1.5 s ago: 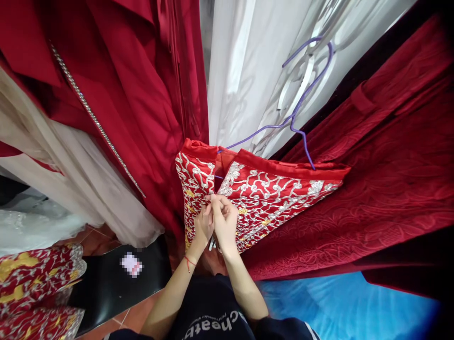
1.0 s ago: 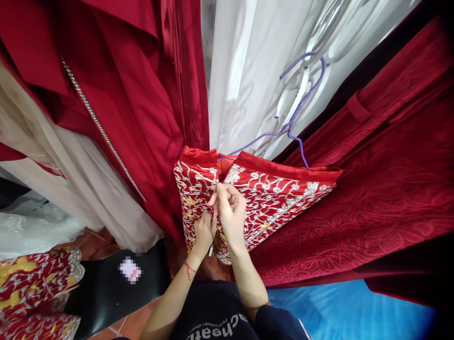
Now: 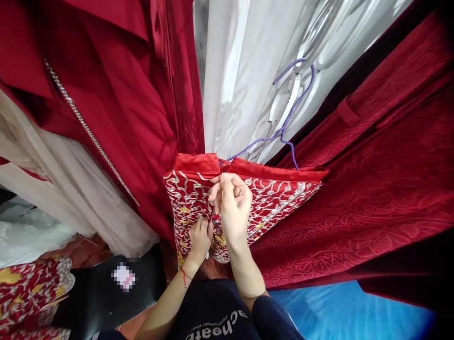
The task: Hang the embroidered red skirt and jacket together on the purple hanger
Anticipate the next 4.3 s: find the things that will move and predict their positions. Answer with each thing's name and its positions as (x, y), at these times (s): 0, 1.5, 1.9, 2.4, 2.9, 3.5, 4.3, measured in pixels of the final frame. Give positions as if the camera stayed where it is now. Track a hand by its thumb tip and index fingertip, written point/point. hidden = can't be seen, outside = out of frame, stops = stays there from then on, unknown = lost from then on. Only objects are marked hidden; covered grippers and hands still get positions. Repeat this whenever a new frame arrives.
red embroidered skirt: (253, 203) (249, 208) (252, 211) (224, 215) (233, 212) (221, 209) (250, 207)
left hand: (207, 222)/(210, 221) (214, 178)/(205, 160) (237, 177)/(229, 174) (196, 158)/(197, 145) (186, 152)/(185, 150) (191, 148)/(191, 145) (214, 182)/(215, 181)
right hand: (226, 169)/(217, 183) (221, 187)/(213, 194) (220, 187)/(214, 196) (228, 187)/(226, 194) (201, 157)/(198, 158) (228, 180)/(229, 182) (217, 179)/(216, 187)

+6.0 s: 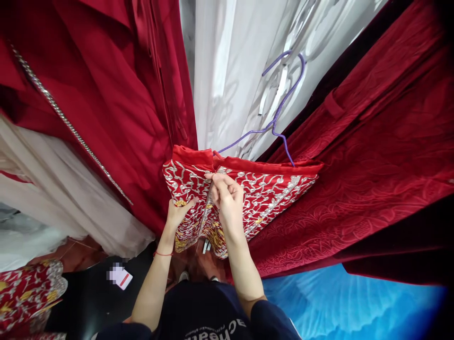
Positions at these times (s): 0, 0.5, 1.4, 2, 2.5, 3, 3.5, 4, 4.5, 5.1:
red embroidered skirt: (245, 203) (216, 209) (235, 201) (234, 202) (236, 194) (239, 200) (235, 203) (228, 202) (240, 208) (239, 217)
left hand: (199, 199)/(192, 192) (197, 200)/(191, 194) (174, 138)/(168, 157) (175, 134)/(178, 146) (175, 117)/(166, 137) (183, 133)/(185, 141) (169, 143)/(174, 142) (202, 133)/(194, 143) (217, 156)/(217, 151) (213, 152)/(213, 140)
right hand: (215, 174)/(205, 176) (217, 172)/(207, 177) (338, 167)/(324, 173) (332, 164)/(317, 169) (334, 171)/(326, 175) (327, 180)/(322, 188) (330, 182)/(321, 191) (272, 171)/(271, 165) (210, 164)/(212, 154) (208, 189)/(213, 169)

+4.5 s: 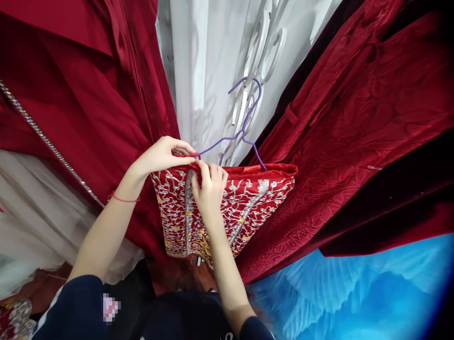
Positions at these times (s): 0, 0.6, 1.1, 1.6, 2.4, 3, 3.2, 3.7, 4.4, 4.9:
red embroidered skirt: (223, 208) (223, 216) (212, 227) (213, 221) (228, 228) (218, 237) (212, 233) (205, 228) (200, 221) (222, 216)
left hand: (199, 163)/(199, 158) (195, 160)/(194, 149) (179, 220)/(179, 203) (171, 210)/(176, 205) (181, 213)/(186, 203) (179, 208)/(183, 210) (180, 207)/(184, 205) (175, 194)/(183, 189) (170, 191)/(183, 193) (189, 192)/(183, 198)
right hand: (194, 171)/(196, 161) (194, 193)/(197, 175) (184, 201)/(179, 192) (192, 224)/(184, 216) unknown

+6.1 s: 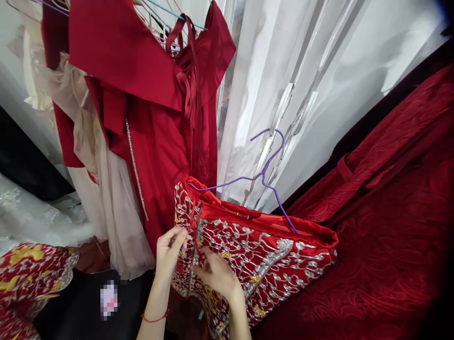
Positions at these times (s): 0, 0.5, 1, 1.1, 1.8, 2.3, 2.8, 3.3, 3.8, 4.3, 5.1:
red embroidered skirt: (241, 260) (240, 265) (233, 268) (232, 269) (229, 262) (242, 266) (239, 265) (246, 266) (237, 265) (233, 267) (241, 264)
left hand: (187, 229)/(187, 238) (188, 223)/(191, 230) (185, 200)/(187, 202) (189, 202)/(190, 202) (201, 182)/(205, 185) (203, 193)/(204, 195) (190, 206)/(197, 195) (198, 190)/(202, 192) (191, 183)/(190, 185) (204, 217)/(201, 213) (201, 198)/(201, 200)
right hand: (193, 264)/(196, 256) (202, 225)/(196, 228) (236, 228)/(232, 230) (224, 225)/(223, 223) (217, 190)/(214, 186) (205, 202)/(205, 206) (204, 197)/(206, 200) (218, 202)/(214, 208) (219, 214)/(216, 212) (208, 210)/(202, 205) (206, 200)/(205, 198)

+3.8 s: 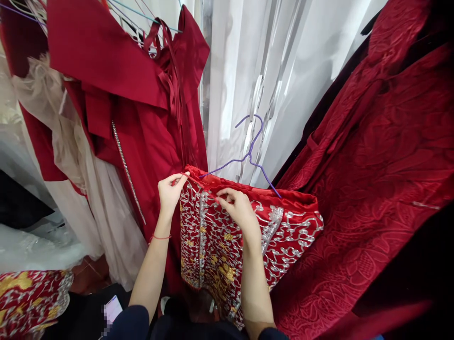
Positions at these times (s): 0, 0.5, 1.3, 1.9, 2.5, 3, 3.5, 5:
red embroidered skirt: (240, 238) (237, 238) (246, 238) (238, 241) (238, 242) (236, 241) (237, 239) (230, 238)
left hand: (187, 174)/(186, 178) (204, 202)/(201, 200) (199, 186)/(199, 189) (187, 183)/(186, 184) (181, 183)/(181, 181) (179, 185)/(177, 185) (175, 182)/(175, 182) (190, 175)/(188, 177)
right hand: (217, 198)/(214, 198) (208, 194)/(201, 191) (204, 188)/(203, 186) (220, 193)/(219, 193) (214, 193)/(223, 203) (218, 190)/(221, 198) (222, 189)/(225, 198) (303, 205)/(296, 203)

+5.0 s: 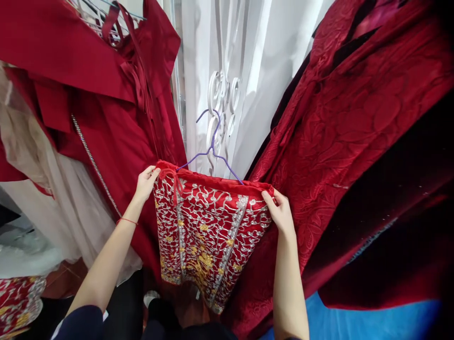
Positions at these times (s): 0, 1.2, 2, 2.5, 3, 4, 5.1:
red embroidered skirt: (207, 227) (209, 228) (148, 254) stops
red embroidered jacket: (18, 304) (18, 304) outside outside outside outside outside
left hand: (161, 168)/(161, 170) (146, 196)/(147, 190) outside outside outside outside outside
right hand: (260, 190)/(258, 189) (230, 195)/(251, 174) outside outside outside unknown

